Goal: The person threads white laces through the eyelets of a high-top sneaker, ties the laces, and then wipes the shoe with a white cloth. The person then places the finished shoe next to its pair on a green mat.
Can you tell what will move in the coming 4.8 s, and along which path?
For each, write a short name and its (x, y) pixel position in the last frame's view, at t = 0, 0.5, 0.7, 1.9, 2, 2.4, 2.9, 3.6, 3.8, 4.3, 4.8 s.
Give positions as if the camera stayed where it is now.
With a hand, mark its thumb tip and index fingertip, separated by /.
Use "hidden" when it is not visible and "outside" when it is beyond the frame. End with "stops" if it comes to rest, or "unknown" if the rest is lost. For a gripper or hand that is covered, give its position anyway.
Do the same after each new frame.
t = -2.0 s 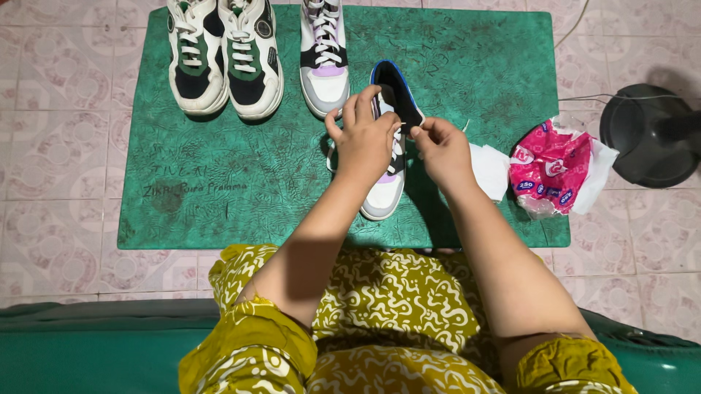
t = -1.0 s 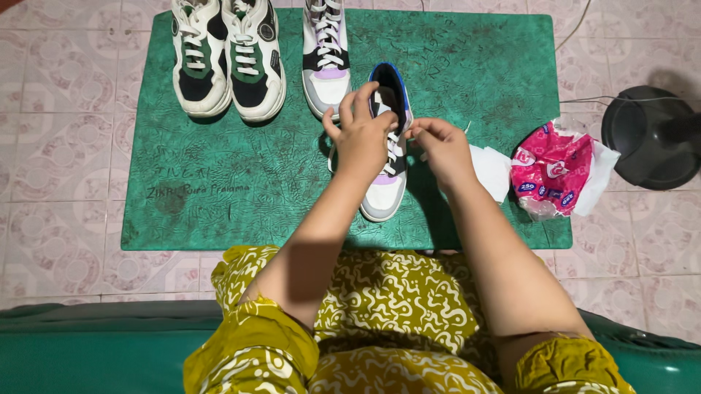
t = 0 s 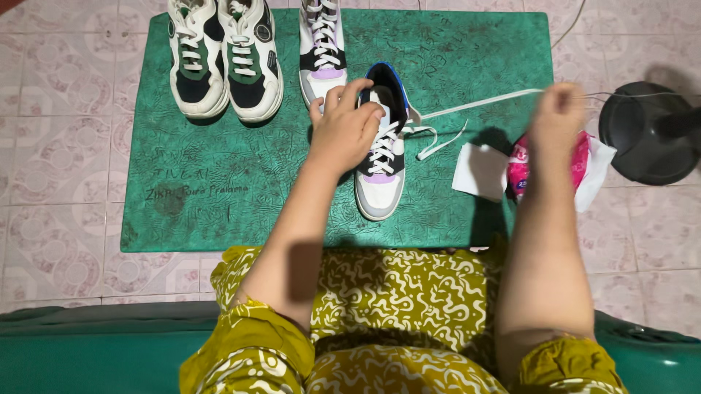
white shoelace: (411, 129) (408, 134) (390, 143) (392, 144) (393, 144) (389, 143) (389, 144) (390, 143) (392, 143) (404, 135) (390, 143)
left hand: (377, 118)/(379, 117) (358, 122)/(377, 106) (361, 122)/(377, 106) (387, 133)/(382, 128) (384, 135)/(379, 129) (372, 137)/(368, 128) (370, 133)/(371, 126) (377, 131)/(371, 125) (375, 126)/(370, 120) (370, 120)/(372, 102) (366, 120)/(370, 102)
right hand: (554, 88)/(551, 93) (511, 104)/(521, 88) (418, 126)/(417, 118) (408, 136)/(411, 125) (409, 135)/(411, 126) (410, 131)/(412, 128) (410, 130)/(412, 127) (410, 131)/(413, 130) (412, 128)/(413, 125) (462, 103)/(463, 104) (405, 144)/(410, 140)

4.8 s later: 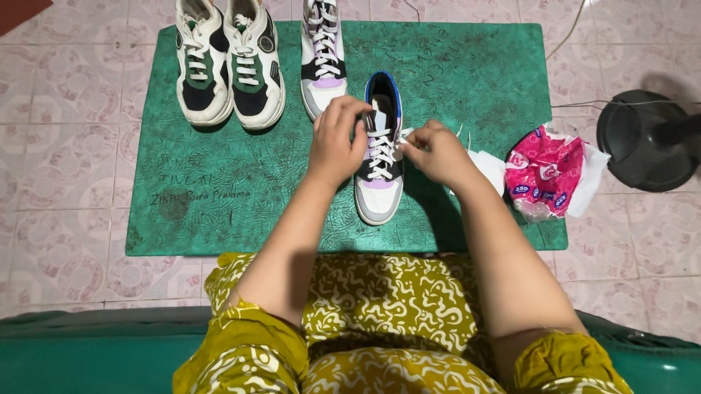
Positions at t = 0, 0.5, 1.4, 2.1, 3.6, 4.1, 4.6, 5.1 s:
white shoelace: (389, 149) (400, 151) (411, 133) (384, 144) (366, 129) (363, 130) (384, 148) (380, 153)
left hand: (364, 126)/(367, 109) (402, 157)/(406, 144) (382, 144)/(385, 138) (372, 131)/(366, 126) (193, 102)/(194, 95) (187, 116)/(180, 109) (365, 135)/(362, 121) (366, 134)/(362, 127)
right hand: (403, 150)/(409, 146) (408, 158)/(400, 156) (535, 80)/(540, 62) (397, 128)/(399, 123) (405, 117)/(399, 126) (403, 119)/(396, 123) (410, 148)/(415, 138) (393, 151)/(395, 138)

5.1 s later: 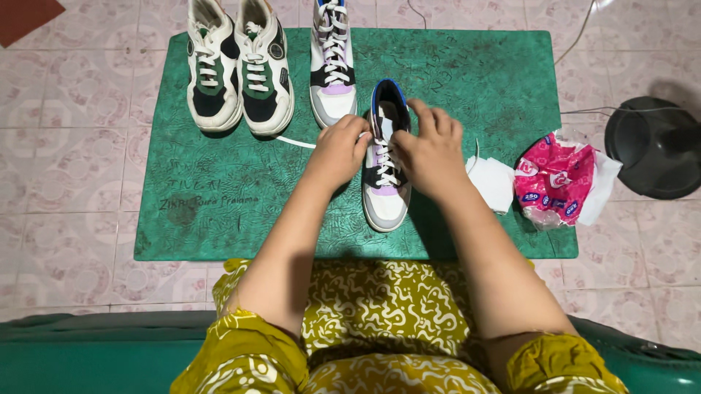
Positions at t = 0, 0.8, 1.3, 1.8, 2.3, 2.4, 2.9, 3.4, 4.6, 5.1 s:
white shoelace: (383, 155) (383, 154) (386, 154) (384, 152) (390, 153) (389, 153) (399, 157) (407, 158) (395, 155) (397, 156)
left hand: (369, 136)/(366, 130) (368, 134)/(364, 127) (366, 137)/(361, 134) (366, 140)/(368, 131) (377, 181)/(382, 171) (386, 193)/(392, 180) (375, 136)/(381, 128) (395, 170)/(396, 166) (389, 135)/(386, 128) (393, 132)/(393, 130)
right hand: (396, 154)/(398, 141) (402, 148)/(398, 132) (413, 144)/(416, 129) (416, 138)/(412, 134) (424, 153)/(404, 144) (417, 164)/(400, 154) (424, 144)/(415, 134) (463, 138)/(442, 127) (409, 135)/(408, 126) (407, 133)/(407, 124)

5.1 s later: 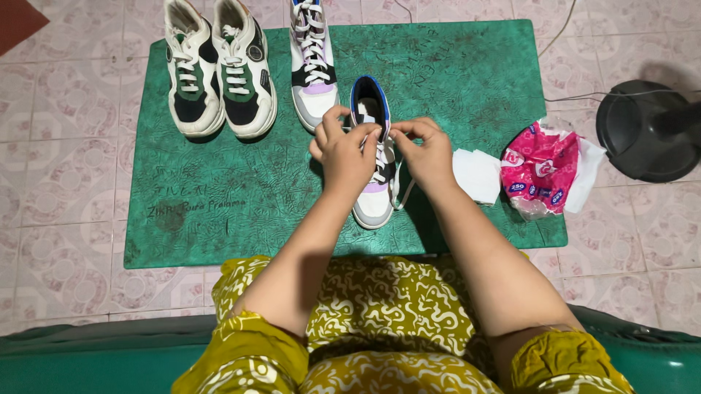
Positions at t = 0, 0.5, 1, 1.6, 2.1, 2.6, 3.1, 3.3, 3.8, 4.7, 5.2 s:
white shoelace: (383, 160) (388, 157) (378, 154) (391, 145) (393, 146) (395, 156) (393, 154) (394, 155) (378, 156) stops
left hand: (378, 136)/(377, 133) (375, 139)/(374, 126) (349, 140)/(366, 119) (343, 143)/(361, 124) (362, 148)/(370, 123) (391, 140)/(381, 132) (388, 139)/(377, 135) (389, 140)/(379, 135) (347, 124)/(350, 113) (354, 142)/(362, 126) (349, 145)/(365, 121)
right hand: (392, 135)/(392, 127) (423, 123)/(425, 123) (394, 138)/(397, 131) (547, 110)/(545, 114) (509, 115)/(515, 102) (401, 130)/(404, 127) (396, 136)/(400, 128) (399, 136)/(401, 128) (420, 158)/(398, 143) (404, 152)/(388, 129) (394, 168)/(389, 157)

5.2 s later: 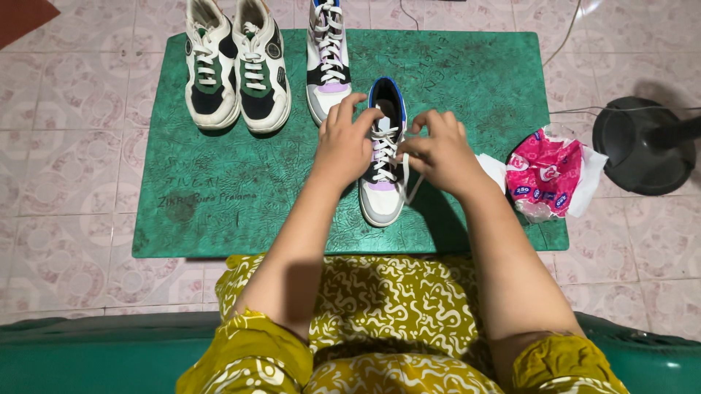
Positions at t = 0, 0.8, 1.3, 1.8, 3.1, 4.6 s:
white shoelace: (390, 156) (415, 149) (391, 148) (385, 143) (371, 130) (393, 145)
left hand: (362, 140)/(379, 116) (408, 164)/(407, 161) (383, 121)/(364, 115) (371, 121)/(371, 118) (207, 92)/(209, 93) (373, 123)/(368, 121)
right hand: (405, 164)/(401, 153) (547, 78)/(524, 66) (425, 100)/(429, 96) (388, 121)/(391, 113) (412, 102)/(408, 120) (423, 125)/(419, 128)

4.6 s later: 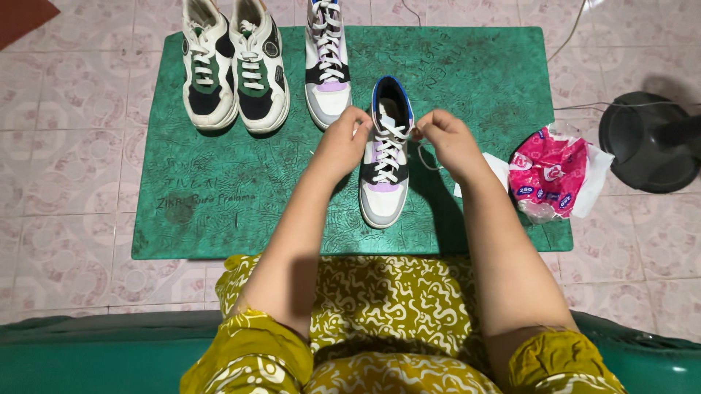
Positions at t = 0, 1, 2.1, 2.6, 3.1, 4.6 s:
white shoelace: (391, 147) (392, 152) (409, 161) (385, 142) stops
left hand: (371, 124)/(366, 123) (377, 161)/(370, 163) (398, 164)/(416, 160) (383, 139)/(390, 111) (386, 137)/(382, 131) (338, 133)/(336, 131)
right hand: (421, 127)/(417, 130) (427, 131)/(423, 142) (382, 162)/(376, 147) (399, 128)/(388, 141) (402, 134)/(389, 115) (468, 101)/(450, 99)

